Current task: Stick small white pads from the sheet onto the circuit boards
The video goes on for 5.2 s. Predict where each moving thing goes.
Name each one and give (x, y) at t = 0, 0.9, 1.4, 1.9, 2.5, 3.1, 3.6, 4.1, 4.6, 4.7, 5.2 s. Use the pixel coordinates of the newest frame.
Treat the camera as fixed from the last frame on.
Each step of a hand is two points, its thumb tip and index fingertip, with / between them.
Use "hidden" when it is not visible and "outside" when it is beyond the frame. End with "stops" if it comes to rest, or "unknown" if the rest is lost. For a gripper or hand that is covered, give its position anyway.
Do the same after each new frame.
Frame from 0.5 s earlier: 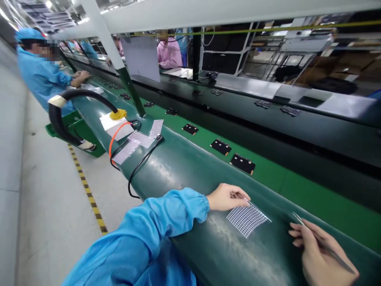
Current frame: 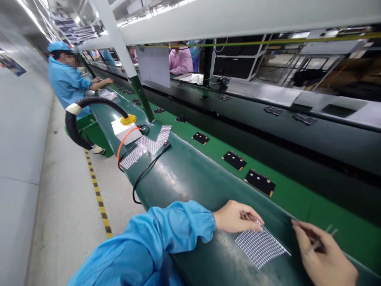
metal tweezers: (331, 247) (301, 200) hidden hidden (280, 185) (288, 186) (337, 218) outside outside (376, 255) (360, 251)
circuit board with black back: (260, 182) (272, 188) hidden hidden (314, 209) stops
circuit board with black back: (235, 160) (235, 160) (235, 160) (235, 160) (255, 170) (264, 177) (269, 190) stops
sheet of small white pads: (261, 245) (260, 246) (260, 247) (258, 243) (256, 241) (262, 249) (258, 251) (294, 250) (301, 252) (301, 251) (297, 250)
left hand: (269, 235)/(264, 224) (270, 237)/(265, 226) (269, 238)/(265, 225) (269, 238)/(266, 226) (270, 238)/(266, 226) (269, 238)/(263, 229) (255, 232)/(254, 230) (292, 233)/(292, 230) (300, 236)/(299, 233) stops

